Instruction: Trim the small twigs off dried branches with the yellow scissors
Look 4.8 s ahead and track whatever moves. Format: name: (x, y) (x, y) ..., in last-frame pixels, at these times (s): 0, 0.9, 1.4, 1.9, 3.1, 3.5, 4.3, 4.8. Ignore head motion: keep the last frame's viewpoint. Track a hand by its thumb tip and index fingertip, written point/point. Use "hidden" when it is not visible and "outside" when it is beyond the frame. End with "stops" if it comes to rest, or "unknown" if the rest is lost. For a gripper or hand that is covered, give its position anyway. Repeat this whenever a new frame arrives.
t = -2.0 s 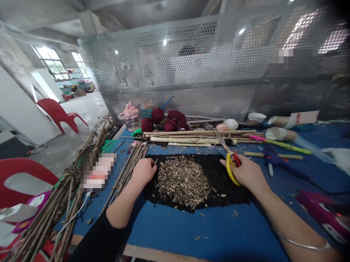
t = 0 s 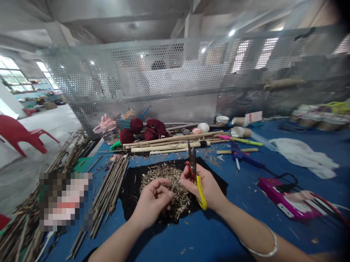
yellow and red scissors: (195, 177) (183, 180) (182, 181) (183, 180) (178, 182) (170, 170) (171, 178) (171, 178)
thin dried twig: (173, 186) (165, 168) (165, 168) (164, 169) (161, 177) (157, 166) (158, 177) (158, 175)
left hand: (174, 191)/(171, 185) (164, 183)/(163, 177) (162, 183)/(163, 179) (160, 183)/(163, 181) (167, 184)/(168, 182) (160, 172)/(163, 167) (162, 182)/(166, 176) (160, 179)/(164, 174)
right hand: (180, 180)/(185, 175) (179, 193)/(183, 181) (176, 194)/(183, 182) (178, 187)/(187, 181) (171, 197)/(179, 183) (163, 182)/(174, 172) (163, 188)/(175, 177) (163, 188)/(176, 176)

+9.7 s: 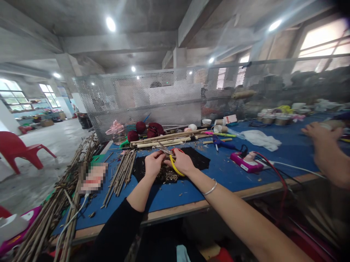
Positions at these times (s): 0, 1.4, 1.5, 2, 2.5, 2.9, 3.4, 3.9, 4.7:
thin dried twig: (164, 154) (162, 154) (162, 154) (161, 152) (163, 153) (163, 153) (159, 153) (152, 151) (158, 157)
left hand: (165, 154)/(165, 151) (164, 154)/(167, 153) (164, 154)/(166, 152) (163, 152)/(164, 150) (165, 154)/(166, 151) (165, 154)/(165, 151) (161, 154)/(160, 151) (155, 152)/(153, 150) (159, 157)/(160, 156)
right hand: (165, 162)/(173, 155) (165, 163)/(173, 157) (165, 163)/(173, 158) (166, 162)/(174, 158) (166, 163)/(173, 155) (166, 162)/(173, 155) (165, 162)/(173, 159) (171, 157)/(173, 156) (165, 166)/(172, 157)

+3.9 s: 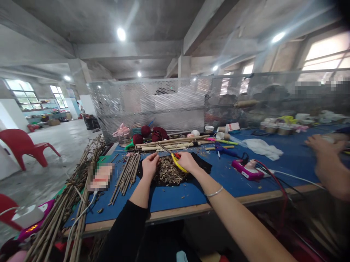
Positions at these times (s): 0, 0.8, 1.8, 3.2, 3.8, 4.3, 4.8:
yellow and red scissors: (173, 156) (173, 165) stops
thin dried twig: (156, 154) (163, 160) stops
left hand: (160, 155)/(158, 153) (164, 160)/(164, 159) (166, 160)/(166, 158) (167, 160)/(168, 159) stops
right hand: (175, 161)/(176, 159) (169, 168)/(176, 160) stops

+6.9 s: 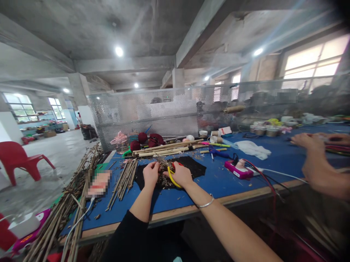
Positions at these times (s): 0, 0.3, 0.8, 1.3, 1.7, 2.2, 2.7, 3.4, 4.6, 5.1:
yellow and red scissors: (168, 168) (168, 169) (168, 168) (169, 169) (168, 168) (171, 167) (174, 163) (174, 163) (175, 161) (179, 160)
long dried branch: hidden hidden hidden hidden hidden hidden hidden (125, 172) (146, 151) (157, 163)
left hand: (158, 163)/(159, 163) (159, 165)/(161, 164) (161, 163)/(162, 164) (161, 163)/(163, 163) (160, 163)/(162, 164) (149, 163)/(149, 160) (132, 177)/(131, 177) (132, 176)/(128, 177) (155, 156)/(154, 158) (155, 159)/(158, 162)
right hand: (166, 172)/(173, 168) (165, 173)/(172, 168) (165, 173)/(171, 168) (164, 173)/(172, 170) (165, 172)/(173, 170) (169, 170)/(177, 166) (171, 166)/(177, 166) stops

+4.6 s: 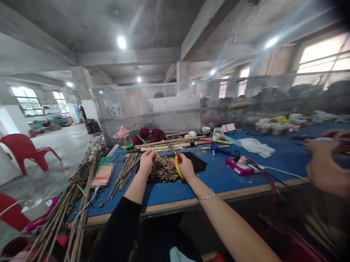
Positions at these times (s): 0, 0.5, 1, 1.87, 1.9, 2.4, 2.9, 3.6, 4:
yellow and red scissors: (176, 156) (180, 156) (184, 153) (187, 153) (187, 153) (187, 153) (183, 154) (175, 160) (173, 161)
long dried branch: (148, 146) (158, 158) (166, 158) (167, 157) (166, 157) (171, 163) (162, 158) (166, 158) (166, 160)
left hand: (156, 151)/(155, 153) (156, 154)/(159, 157) (157, 157)/(157, 162) (158, 157)/(160, 162) (157, 156)/(160, 161) (169, 165)/(171, 166) (162, 159)/(164, 160) (167, 163)/(167, 161) (169, 164)/(170, 164)
right hand: (172, 160)/(176, 160) (171, 160)/(175, 161) (173, 159)/(178, 159) (181, 152)/(180, 159) (180, 152)/(180, 159) (175, 157)/(178, 159) (176, 157)/(178, 160) (168, 167)/(172, 160) (167, 168)/(171, 161)

